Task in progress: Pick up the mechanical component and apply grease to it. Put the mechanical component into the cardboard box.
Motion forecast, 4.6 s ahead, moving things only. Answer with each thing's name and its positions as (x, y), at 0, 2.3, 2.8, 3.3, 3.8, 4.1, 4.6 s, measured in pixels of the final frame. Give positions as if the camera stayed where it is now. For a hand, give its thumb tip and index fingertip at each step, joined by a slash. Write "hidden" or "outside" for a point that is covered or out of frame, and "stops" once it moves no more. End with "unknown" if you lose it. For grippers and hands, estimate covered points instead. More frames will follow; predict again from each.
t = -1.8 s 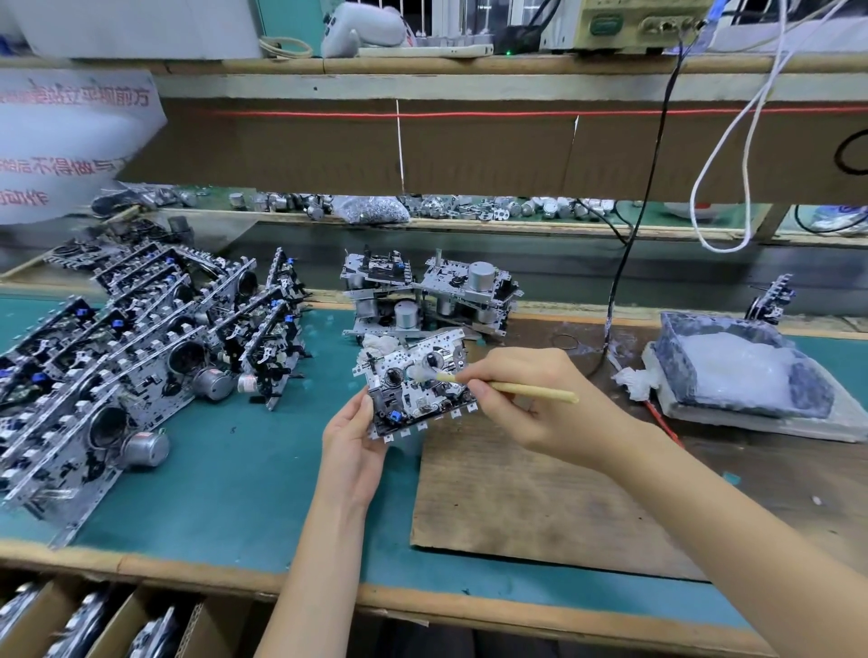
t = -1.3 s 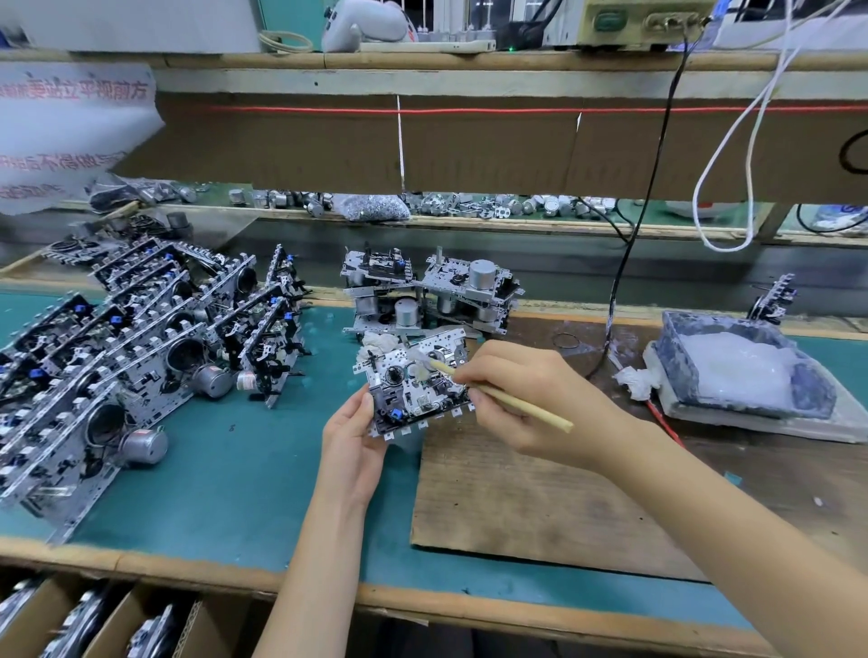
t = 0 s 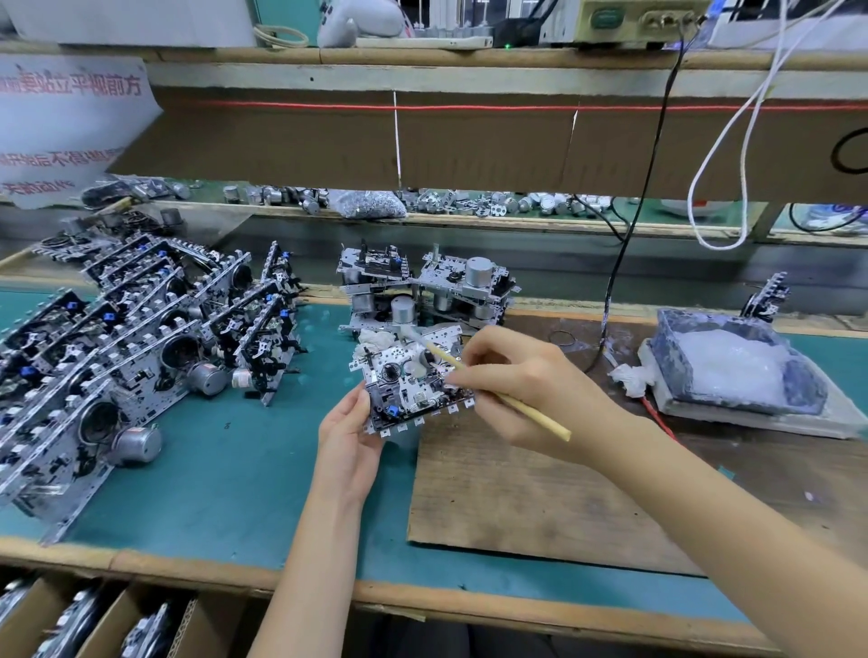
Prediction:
metal cassette mechanism with motor: (412, 379) hidden hidden hidden hidden (411, 337) (431, 363)
wooden grease brush: (494, 391) (657, 462) stops
black power cable with connector: (608, 298) hidden hidden hidden hidden (532, 202) (609, 276)

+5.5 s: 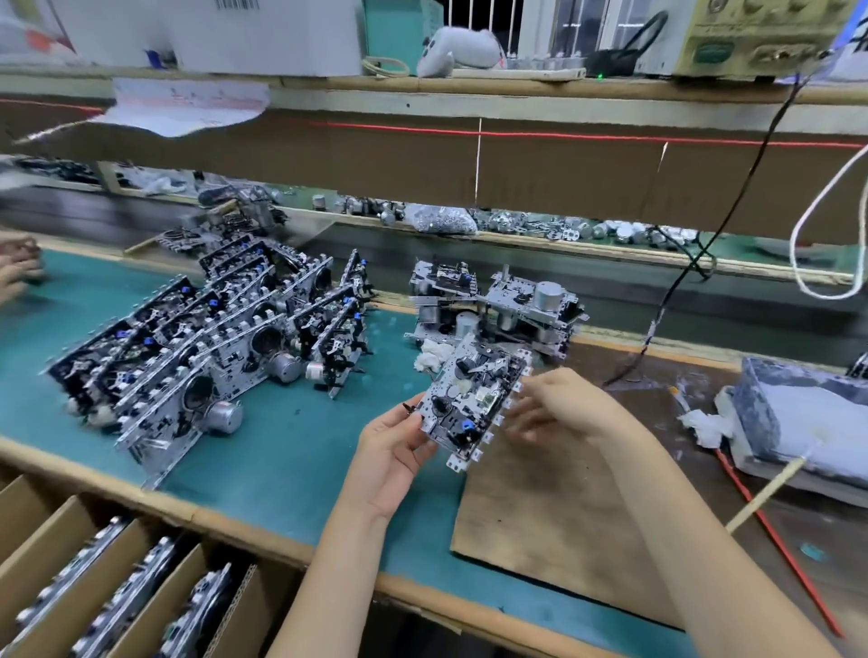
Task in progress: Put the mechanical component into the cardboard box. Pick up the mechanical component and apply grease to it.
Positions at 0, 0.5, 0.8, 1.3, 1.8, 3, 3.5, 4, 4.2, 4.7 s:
metal cassette mechanism with motor: (472, 395) (149, 496) outside outside outside outside outside hidden hidden hidden
metal cassette mechanism with motor: (179, 414) (179, 414) (179, 414) (179, 414) (179, 414) (353, 390) (461, 385) (471, 387) (452, 387) (439, 387)
left hand: (424, 419)/(434, 398) (144, 523)/(123, 541) outside outside outside (315, 408)/(325, 412) (438, 418)/(434, 378) (451, 422)/(463, 411) (419, 412)/(438, 400) (402, 409)/(430, 397)
right hand: (512, 378)/(507, 392) (196, 479)/(173, 425) outside outside outside/(12, 501) (391, 351)/(395, 333) (490, 358)/(481, 378) (497, 343)/(478, 344) (512, 324)/(492, 343) (490, 379)/(509, 392)

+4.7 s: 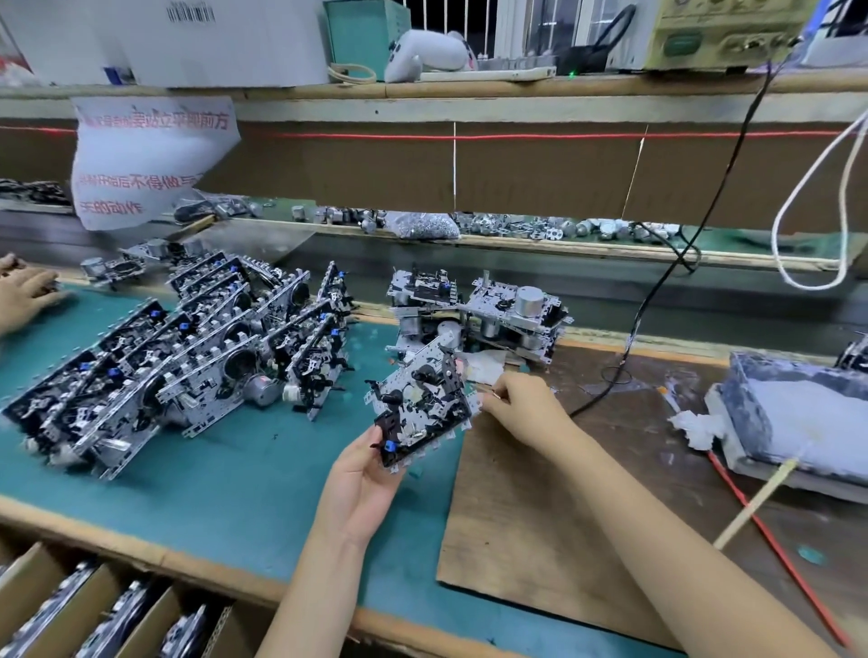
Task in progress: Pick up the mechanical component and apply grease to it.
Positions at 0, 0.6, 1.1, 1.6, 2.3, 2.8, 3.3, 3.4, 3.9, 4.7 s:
metal cassette mechanism with motor: (422, 403) (434, 408) (433, 407) (437, 409) (431, 413) (433, 415) (443, 420) (442, 421) (445, 422) (455, 424)
wooden grease brush: (755, 503) (755, 503) (755, 503) (755, 503) (755, 503) (755, 503) (729, 518) (742, 519) (796, 420) (541, 423)
black power cable with connector: (637, 320) (647, 332) (648, 334) (658, 338) (657, 347) stops
left hand: (385, 428)/(411, 415) (400, 429)/(421, 419) (392, 431)/(419, 419) (394, 430)/(420, 417) (406, 429)/(423, 416) (397, 433)/(422, 422) (397, 431)/(424, 432) (396, 430)/(422, 435) (400, 431)/(427, 433) (405, 436)/(425, 423)
right hand: (475, 391)/(496, 403) (485, 375)/(529, 402) (488, 378)/(531, 404) (486, 383)/(521, 409) (430, 451)/(437, 320) (432, 425)/(433, 331) (694, 496)/(723, 517) (730, 504)/(736, 522) (776, 399)/(758, 419) (524, 428)/(500, 423)

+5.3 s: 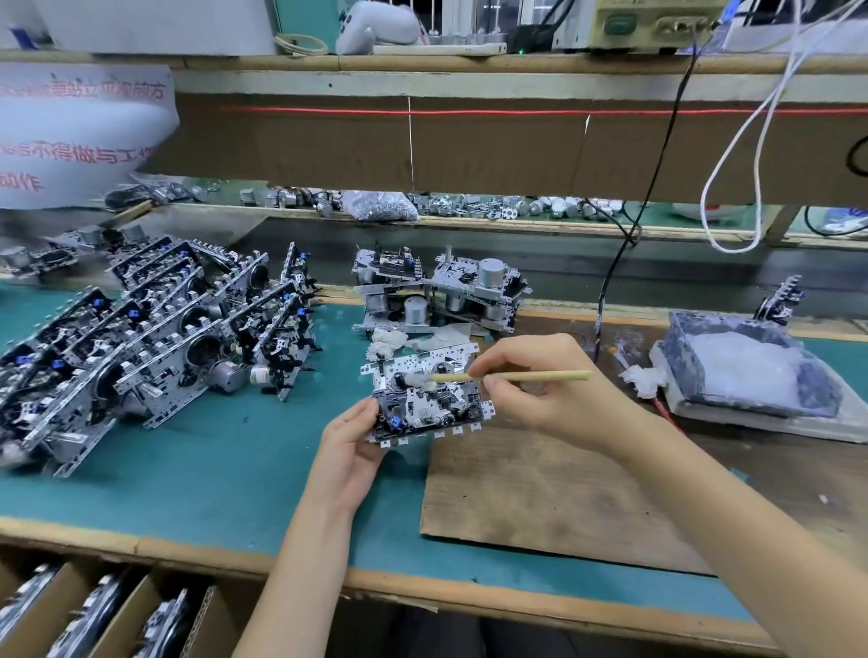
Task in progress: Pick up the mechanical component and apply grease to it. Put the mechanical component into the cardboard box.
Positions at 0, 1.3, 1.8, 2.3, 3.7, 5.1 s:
metal cassette mechanism with motor: (427, 393) (411, 387) (411, 387) (412, 388) (416, 389) hidden
wooden grease brush: (502, 377) (499, 392) (494, 391) (492, 393) (682, 446) (678, 434)
right hand: (490, 378)/(468, 380) (454, 387)/(449, 391) (461, 383)/(449, 379) (463, 388)/(452, 381) (669, 453)/(659, 434) unknown

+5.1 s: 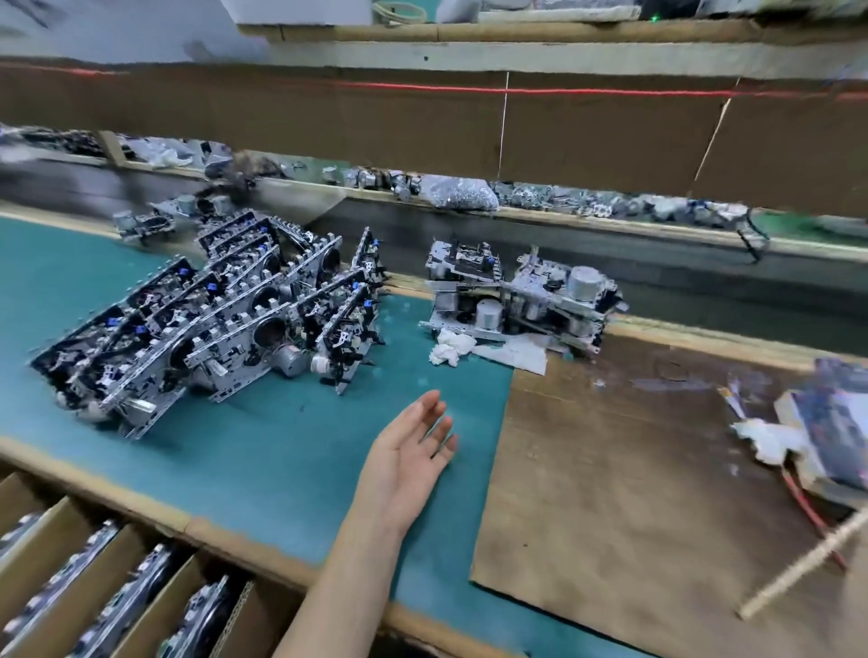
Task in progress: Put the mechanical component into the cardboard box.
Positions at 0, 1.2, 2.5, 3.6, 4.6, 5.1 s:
metal cassette mechanism with motor: hidden hidden (515, 418) outside outside outside

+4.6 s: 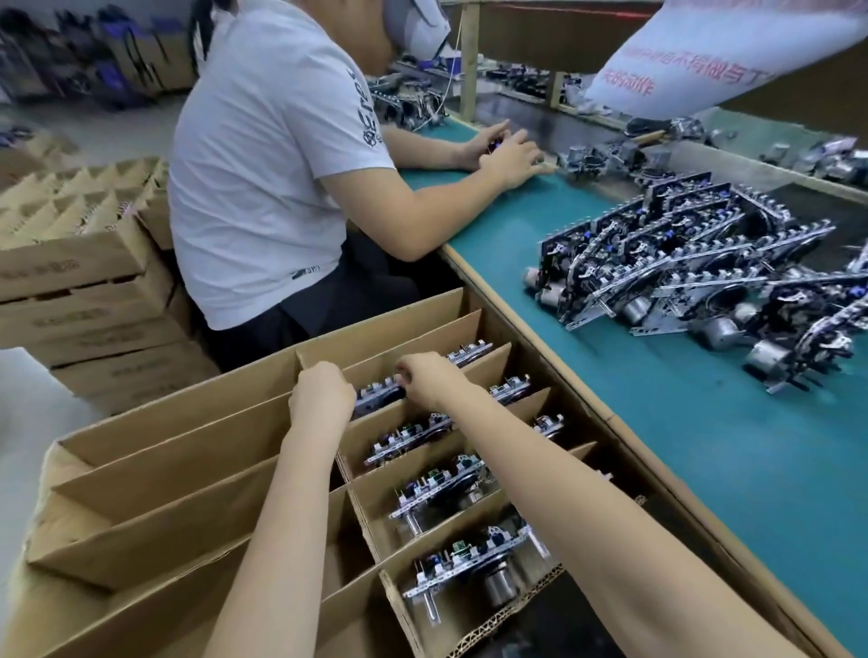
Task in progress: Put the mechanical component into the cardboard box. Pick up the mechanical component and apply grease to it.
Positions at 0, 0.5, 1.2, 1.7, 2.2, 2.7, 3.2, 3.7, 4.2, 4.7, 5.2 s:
metal cassette mechanism with motor: (811, 342) (811, 342) (856, 365) outside outside outside outside outside outside outside outside
left hand: (342, 380)/(343, 386) (575, 322)/(588, 320) (845, 340)/(835, 359) outside outside outside outside outside outside outside outside
right hand: (398, 377)/(398, 360) (597, 308)/(581, 300) outside outside outside outside outside outside outside outside outside

